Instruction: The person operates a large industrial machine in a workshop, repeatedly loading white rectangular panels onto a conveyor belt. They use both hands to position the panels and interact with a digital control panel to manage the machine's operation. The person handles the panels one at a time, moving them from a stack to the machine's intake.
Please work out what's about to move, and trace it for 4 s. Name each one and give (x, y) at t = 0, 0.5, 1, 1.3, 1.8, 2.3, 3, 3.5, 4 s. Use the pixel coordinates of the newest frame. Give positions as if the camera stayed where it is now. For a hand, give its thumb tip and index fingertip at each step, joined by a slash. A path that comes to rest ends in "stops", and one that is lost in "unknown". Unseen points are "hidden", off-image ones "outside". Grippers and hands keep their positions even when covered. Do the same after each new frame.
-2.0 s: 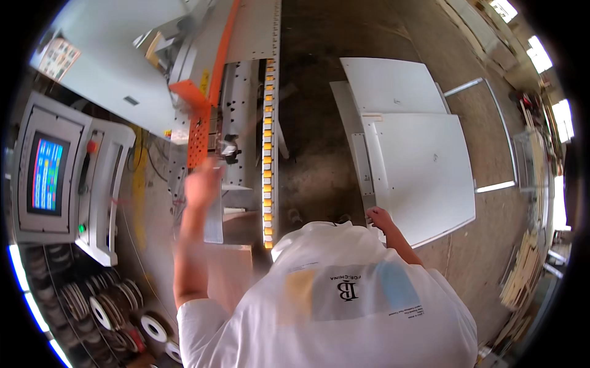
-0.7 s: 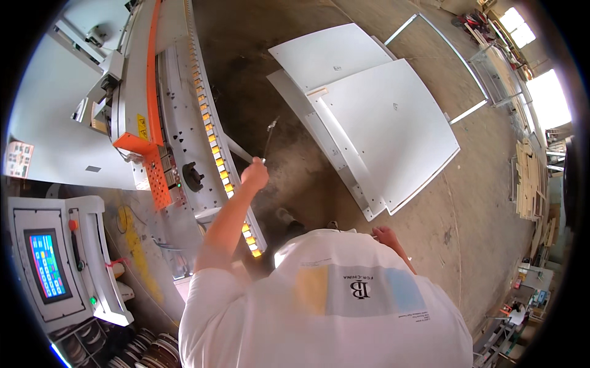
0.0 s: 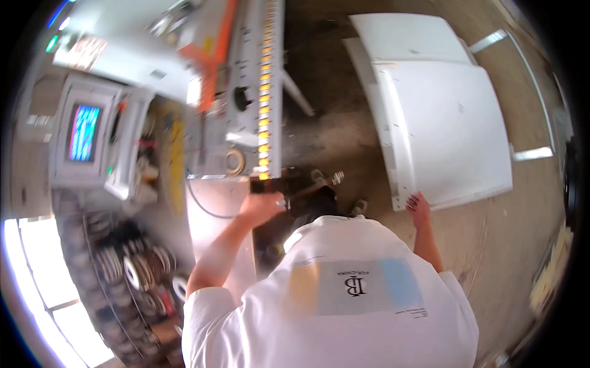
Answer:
air blow gun with long nozzle: (285, 201) (139, 172) (163, 155) (153, 147) stops
narrow white grooved board: (401, 158) (401, 158) (401, 158) (401, 158) (387, 113) (351, 113) (277, 135) (204, 116) (199, 94)
left hand: (282, 208)/(277, 200) (150, 163)/(147, 166) (168, 155)/(165, 156) (158, 164)/(153, 167) (263, 166)/(258, 147) (272, 157)/(274, 149) (263, 172)/(260, 153) (229, 149)/(217, 144) (227, 117)/(214, 115)
right hand: (419, 191)/(412, 195) (376, 185)/(377, 185) (370, 172)/(373, 173) (367, 143)/(374, 142) (383, 137)/(401, 132) (363, 149)/(376, 138) (331, 160)/(330, 137) (343, 160)/(342, 143) (368, 187)/(374, 174)

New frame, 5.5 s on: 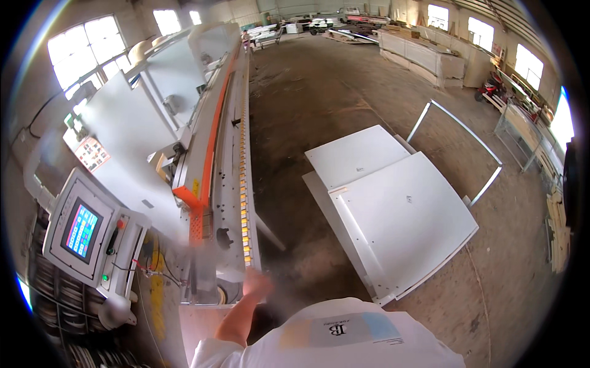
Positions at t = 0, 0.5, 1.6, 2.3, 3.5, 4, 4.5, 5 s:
right hand: (376, 313)/(379, 312) (382, 312)/(382, 311) (384, 324)/(384, 321) (389, 320)/(386, 318) (380, 318)/(381, 315) stops

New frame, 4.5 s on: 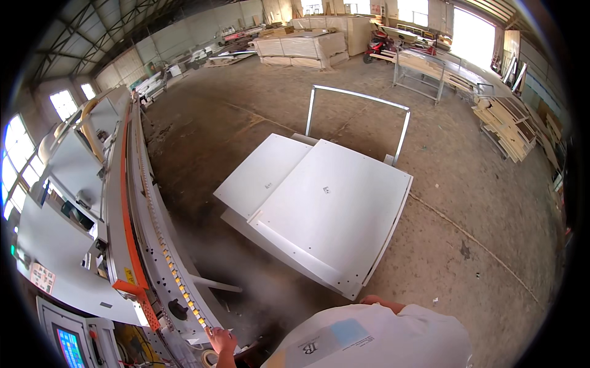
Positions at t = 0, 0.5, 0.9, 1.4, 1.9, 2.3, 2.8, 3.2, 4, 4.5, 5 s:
right hand: (362, 311)/(361, 308) (363, 311)/(362, 309) (361, 309)/(360, 308) (360, 309)/(360, 306) (360, 311)/(360, 308) (361, 311)/(362, 309) (365, 307)/(364, 306) (365, 304)/(365, 304) (365, 301)/(365, 301) (365, 301)/(365, 300) (358, 299)/(359, 298)

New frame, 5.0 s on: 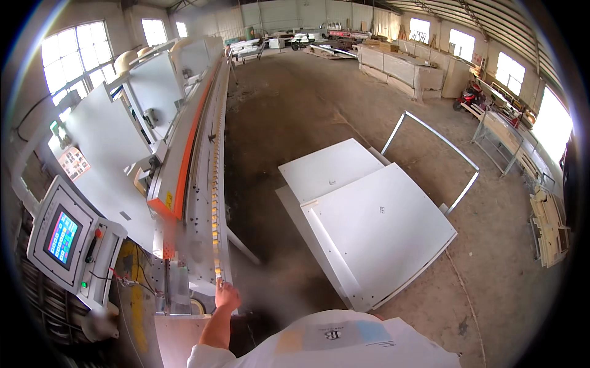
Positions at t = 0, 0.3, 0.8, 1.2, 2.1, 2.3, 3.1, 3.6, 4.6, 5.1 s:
left hand: (235, 294)/(231, 293) (236, 295)/(234, 291) (240, 294)/(239, 290) (239, 294)/(237, 293) (239, 297)/(237, 298) (240, 296)/(239, 298) (239, 295)/(237, 294) (242, 297)/(239, 296) (281, 331)/(279, 333) (309, 330)/(307, 329)
right hand: (360, 319)/(360, 319) (353, 316)/(354, 315) (348, 314)/(349, 314) (342, 316)/(344, 316) (343, 310)/(343, 308) (344, 309)/(343, 309) (350, 299)/(351, 298) (345, 301)/(348, 302) (386, 308)/(382, 314) (388, 303)/(378, 305)

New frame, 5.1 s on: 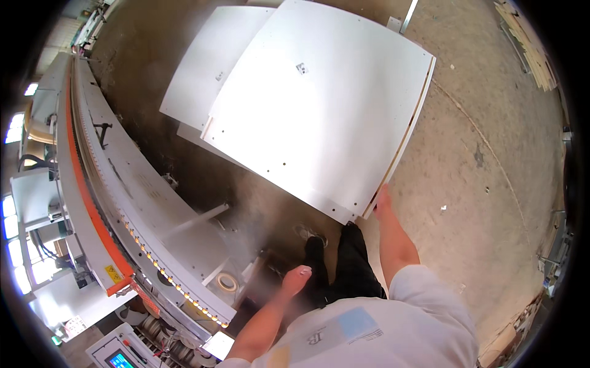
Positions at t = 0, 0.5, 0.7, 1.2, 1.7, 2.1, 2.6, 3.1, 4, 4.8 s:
large white notched panel: (318, 103) (330, 121) (346, 150) (371, 185) (314, 239) (242, 311) (229, 356) (218, 361) (184, 356) (153, 324)
left hand: (310, 272)/(309, 268) (267, 205)/(266, 201) (243, 165)/(233, 156) (249, 183)/(248, 194) (223, 253)/(230, 258) (226, 324)/(237, 323) (250, 350)/(251, 350) (254, 341)/(238, 339) (232, 333)/(217, 330) (189, 301)/(177, 298)
right hand: (384, 183)/(373, 186) (399, 221)/(386, 226) (424, 244)/(410, 251) (456, 257)/(444, 257) (464, 219)/(453, 223) (430, 190)/(424, 199) (391, 219)/(391, 221) (380, 247)/(388, 244) (354, 237)/(366, 234) (270, 205)/(283, 200)

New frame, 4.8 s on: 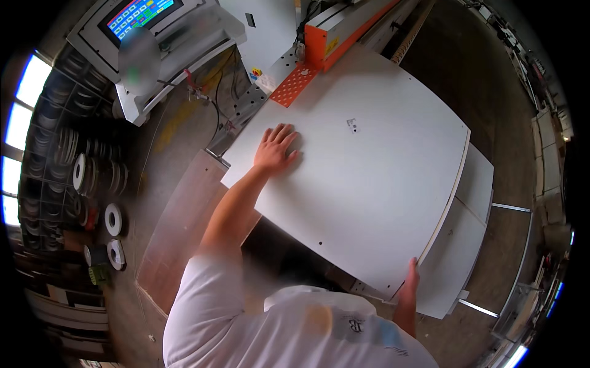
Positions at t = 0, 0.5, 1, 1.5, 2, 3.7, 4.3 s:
large white notched panel: (355, 156) (364, 110) hidden hidden hidden hidden hidden
left hand: (295, 152)/(294, 133) (321, 138)/(325, 124) (321, 196)/(328, 178) (315, 192)/(322, 179) (315, 195)/(321, 179) (312, 189)/(318, 168) (311, 190)/(318, 168)
right hand: (415, 259)/(405, 259) (428, 239)/(431, 247) (376, 290)/(379, 289) (376, 267)/(375, 269) (370, 268)/(368, 272) stops

